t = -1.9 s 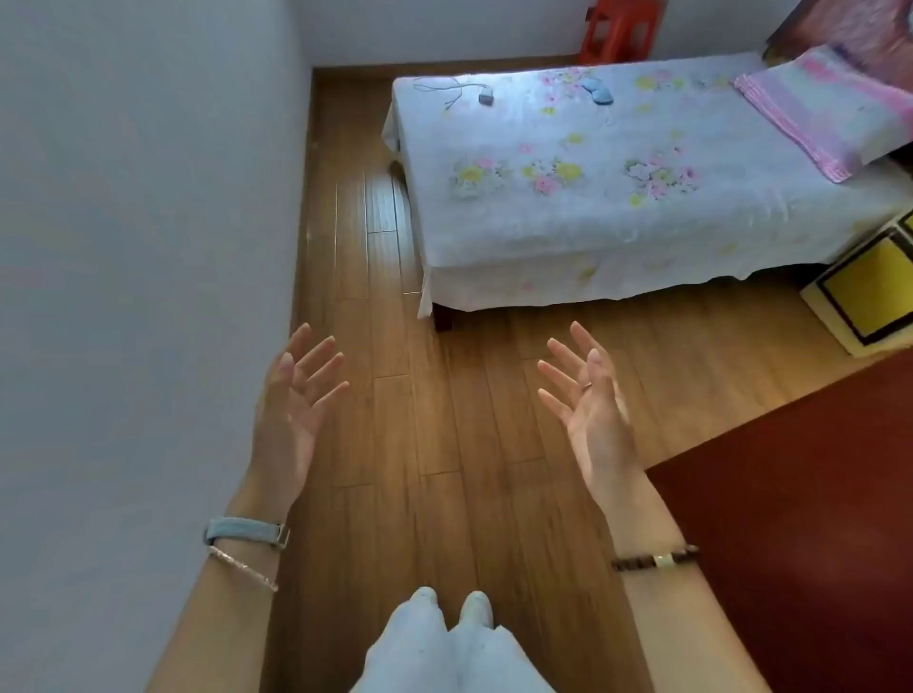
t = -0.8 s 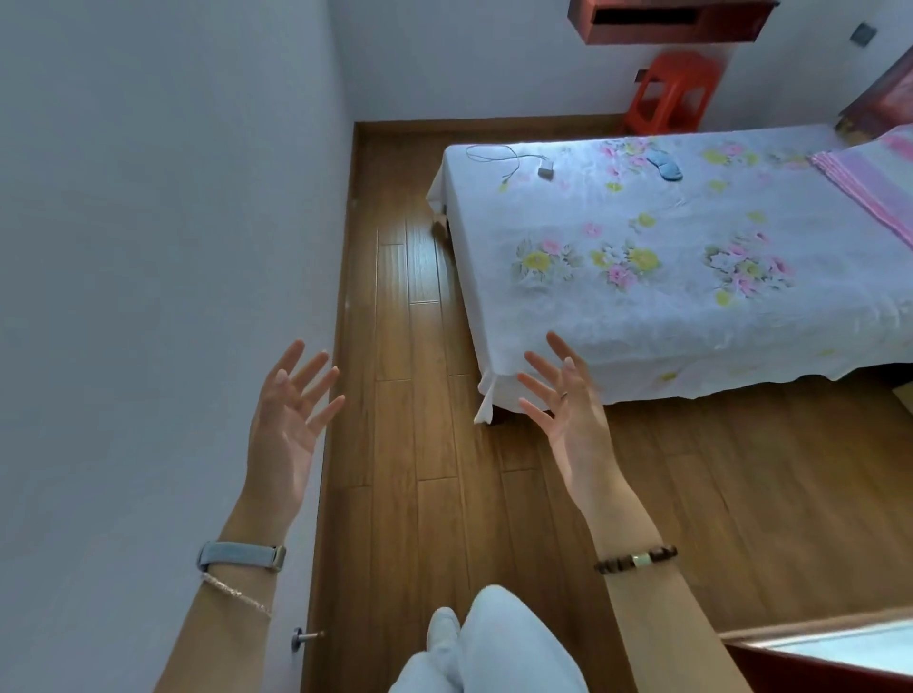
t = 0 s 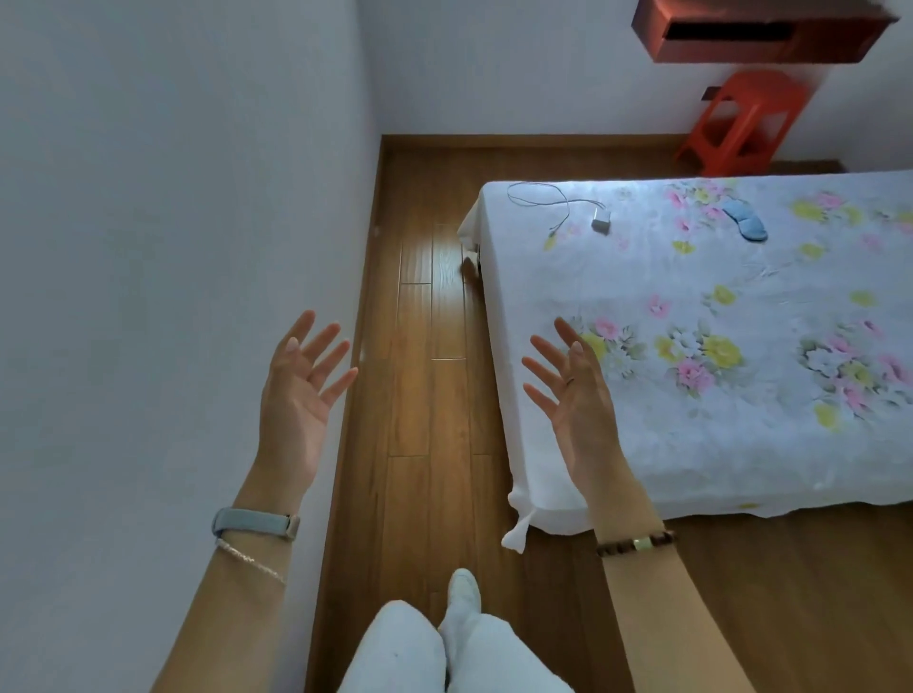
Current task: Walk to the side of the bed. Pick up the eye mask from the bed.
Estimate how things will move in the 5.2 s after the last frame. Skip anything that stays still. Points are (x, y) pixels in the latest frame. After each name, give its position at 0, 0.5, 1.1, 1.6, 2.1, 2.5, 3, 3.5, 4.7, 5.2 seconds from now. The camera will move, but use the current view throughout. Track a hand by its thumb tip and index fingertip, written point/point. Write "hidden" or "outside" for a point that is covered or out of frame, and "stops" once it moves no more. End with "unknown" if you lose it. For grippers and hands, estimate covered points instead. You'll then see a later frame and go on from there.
left hand: (296, 342)/(317, 311) (309, 191)/(327, 180) (336, 84)/(350, 84) (386, 23)/(392, 29) outside/(396, 2) outside outside outside outside (803, 22)/(806, 36)
right hand: (570, 338)/(551, 316) (518, 191)/(511, 186) (494, 96)/(491, 98) (511, 24)/(507, 36) (501, 13)/(495, 12) outside outside outside outside (787, 61)/(796, 60)

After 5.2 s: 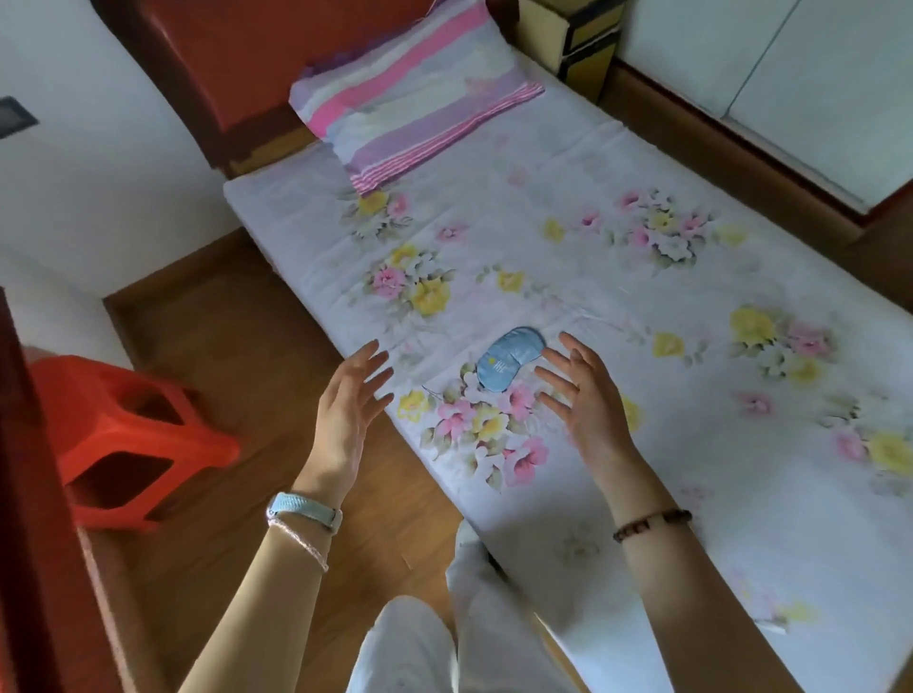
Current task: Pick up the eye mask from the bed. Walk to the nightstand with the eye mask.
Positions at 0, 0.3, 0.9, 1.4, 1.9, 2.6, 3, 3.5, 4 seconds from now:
light blue eye mask: (509, 357) (509, 357) (507, 355) (505, 352) (520, 295) (527, 232) (559, 271) (572, 288) (567, 282)
left hand: (363, 357)/(381, 341) (431, 320)/(439, 312) (475, 370)/(481, 366) (485, 373)/(486, 364) (485, 319)/(487, 316) (528, 233)/(533, 221) (569, 259)/(560, 241) (559, 266)/(541, 277) (550, 250)/(550, 261)
right hand: (566, 354)/(557, 335) (560, 322)/(555, 318) (539, 342)/(538, 349) (526, 338)/(526, 342) (549, 278)/(547, 285) (563, 269)/(568, 271) (587, 241)/(553, 260) (573, 265)/(577, 268) (580, 269)/(585, 267)

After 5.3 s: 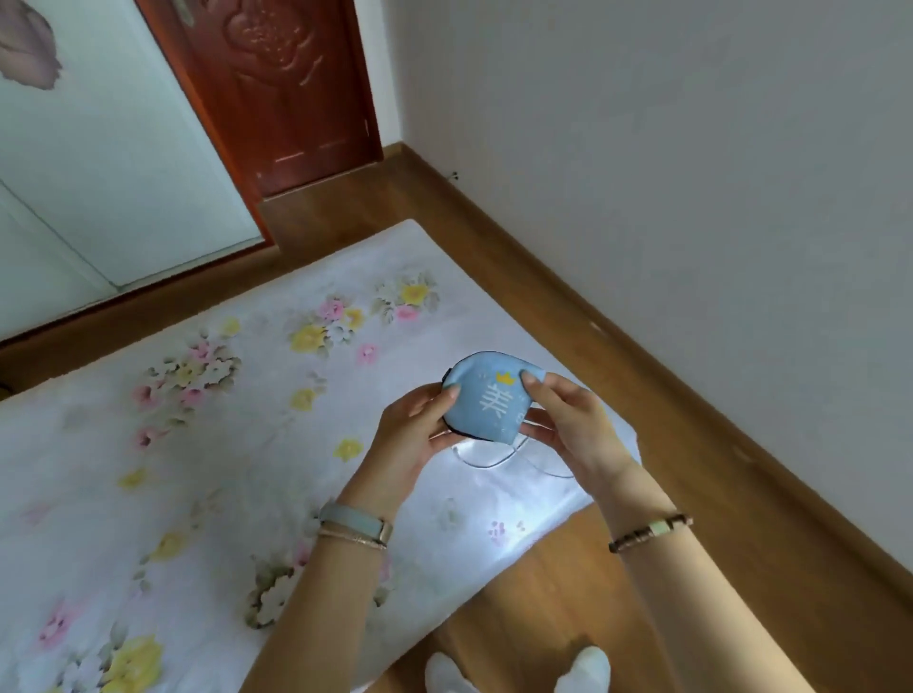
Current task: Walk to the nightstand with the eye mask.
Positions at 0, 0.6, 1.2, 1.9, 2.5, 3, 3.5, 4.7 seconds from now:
light blue eye mask: (489, 397) (794, 400) (865, 340) (814, 233) (766, 179) (692, 137) (607, 96) (473, 68)
left hand: (458, 389)/(467, 391) (768, 381)/(763, 380) (839, 316)/(839, 320) (800, 214)/(787, 223) (751, 171)/(741, 175) (677, 132)/(669, 136) (595, 87)/(590, 93) (462, 68)/(461, 72)
right hand: (523, 375)/(513, 385) (847, 392)/(819, 394) outside/(887, 342) (850, 227)/(829, 232) (791, 165)/(772, 173) (713, 123)/(699, 129) (622, 83)/(611, 92) (479, 55)/(473, 63)

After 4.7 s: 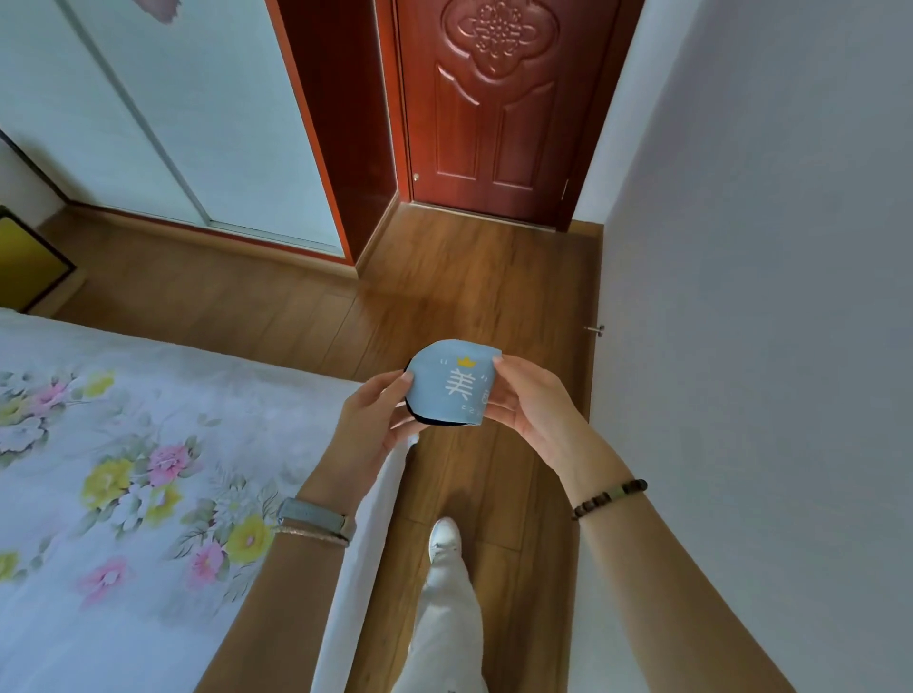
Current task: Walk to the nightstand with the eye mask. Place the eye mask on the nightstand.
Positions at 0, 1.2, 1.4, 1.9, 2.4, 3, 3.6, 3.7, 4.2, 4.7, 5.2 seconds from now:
light blue eye mask: (451, 381) (386, 164) (364, 154) (285, 135) (185, 96) (93, 66) outside outside outside outside outside
left hand: (408, 376)/(419, 373) (362, 161)/(366, 169) (343, 152)/(345, 162) (262, 135)/(268, 144) (159, 99)/(169, 104) (70, 66)/(78, 76) outside outside outside outside outside
right hand: (492, 364)/(481, 360) (405, 144)/(399, 152) (381, 132)/(375, 141) (296, 115)/(291, 125) (193, 75)/(190, 85) (94, 46)/(93, 58) outside outside outside outside outside

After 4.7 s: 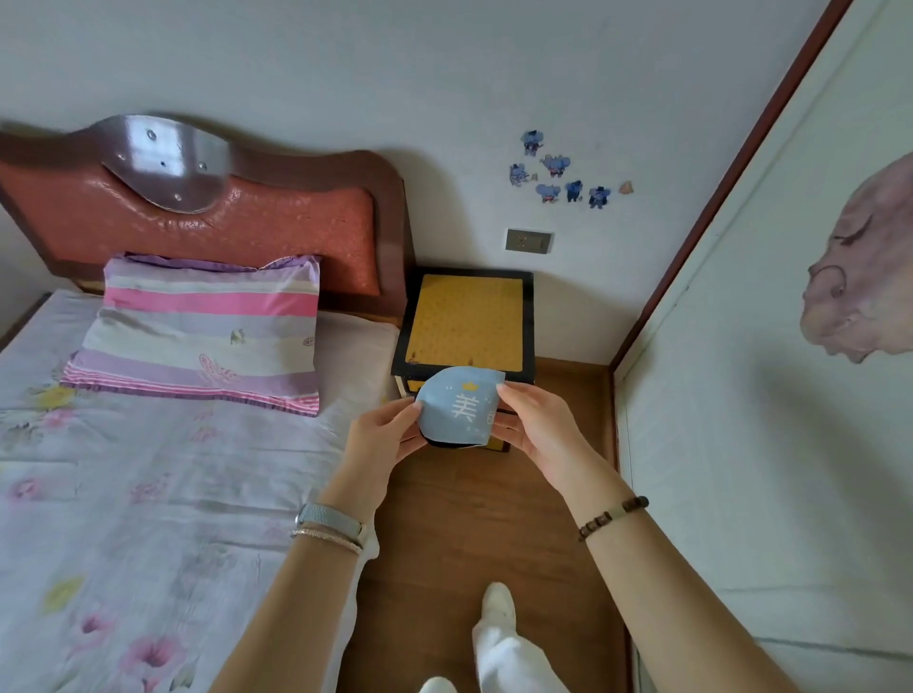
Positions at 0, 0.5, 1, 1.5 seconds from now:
light blue eye mask: (459, 406) (455, 326) (443, 292) (449, 320)
left hand: (417, 403)/(422, 397) (421, 323)/(423, 325) (416, 292)/(417, 297) (427, 318)/(427, 320)
right hand: (496, 389)/(488, 386) (489, 311)/(480, 313) (467, 280)/(465, 281) (464, 318)/(463, 319)

